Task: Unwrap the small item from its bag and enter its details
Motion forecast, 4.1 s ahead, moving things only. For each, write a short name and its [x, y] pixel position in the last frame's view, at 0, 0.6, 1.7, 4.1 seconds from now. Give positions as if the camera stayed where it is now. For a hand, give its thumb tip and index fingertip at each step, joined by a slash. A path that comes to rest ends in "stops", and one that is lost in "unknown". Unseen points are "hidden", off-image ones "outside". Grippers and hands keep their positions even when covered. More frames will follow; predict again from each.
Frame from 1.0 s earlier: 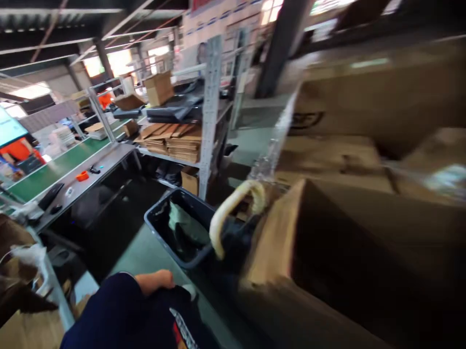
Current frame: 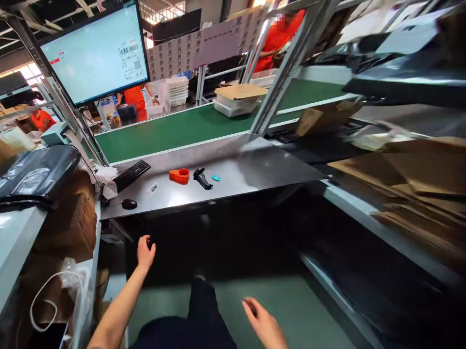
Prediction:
left hand: [153, 251]/[153, 244] [161, 185]/[157, 184] unknown
right hand: [243, 313]/[243, 317] [174, 190]/[173, 195] [146, 152]/[141, 150] [100, 143]/[100, 146]

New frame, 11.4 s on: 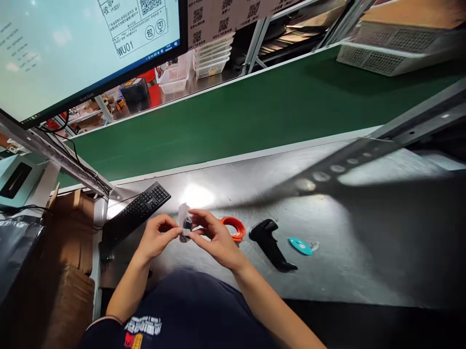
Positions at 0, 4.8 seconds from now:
small item in translucent bag: [185, 223] outside
left hand: [184, 229]/[177, 231] outside
right hand: [187, 231]/[186, 212] outside

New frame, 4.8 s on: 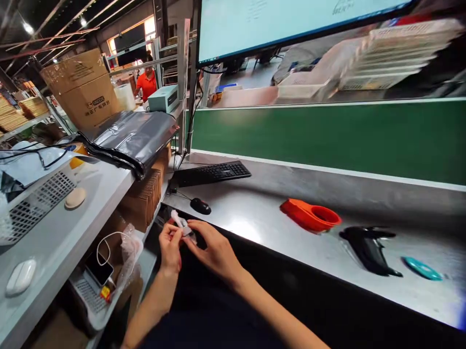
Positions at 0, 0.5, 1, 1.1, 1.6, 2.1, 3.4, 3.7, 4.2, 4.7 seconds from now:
small item in translucent bag: [181, 225] [243, 207] [306, 189] [312, 182] [306, 163] [308, 157] [304, 154] stops
left hand: [181, 227]/[178, 235] [243, 214]/[227, 208] [326, 193]/[299, 192] [331, 186]/[306, 185] [314, 164]/[301, 165] [313, 154]/[306, 158] [304, 153]/[294, 159] [298, 154]/[291, 159] [302, 155]/[300, 168] [304, 156]/[296, 163]
right hand: [187, 233]/[186, 224] [257, 223]/[251, 219] [339, 197]/[329, 196] [347, 188]/[336, 191] [322, 162]/[314, 174] [325, 152]/[313, 165] [313, 150]/[300, 163] [310, 151]/[299, 163] [310, 156]/[301, 166] [309, 156]/[300, 166]

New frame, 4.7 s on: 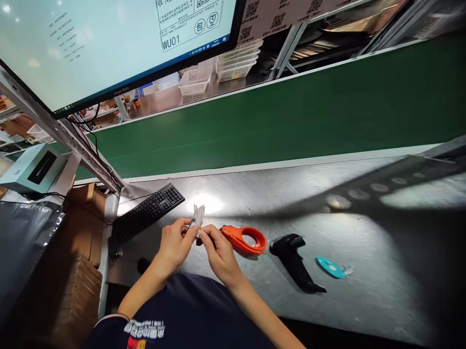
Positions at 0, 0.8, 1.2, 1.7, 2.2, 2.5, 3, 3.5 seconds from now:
small item in translucent bag: [197, 222] [195, 224] [196, 227] [197, 228] [192, 224] [198, 226] [195, 224] [182, 216]
left hand: [197, 225]/[196, 226] [191, 226]/[195, 227] [192, 227]/[196, 231] [186, 221]/[190, 239] [189, 220]/[187, 230] [176, 213]/[188, 222] [184, 216]/[185, 218] [172, 209]/[173, 215]
right hand: [199, 231]/[197, 240] [199, 234]/[196, 242] [201, 236]/[199, 245] [197, 234]/[197, 244] [212, 232]/[202, 232] [197, 224]/[204, 218] [198, 225]/[207, 217] [190, 215]/[192, 208]

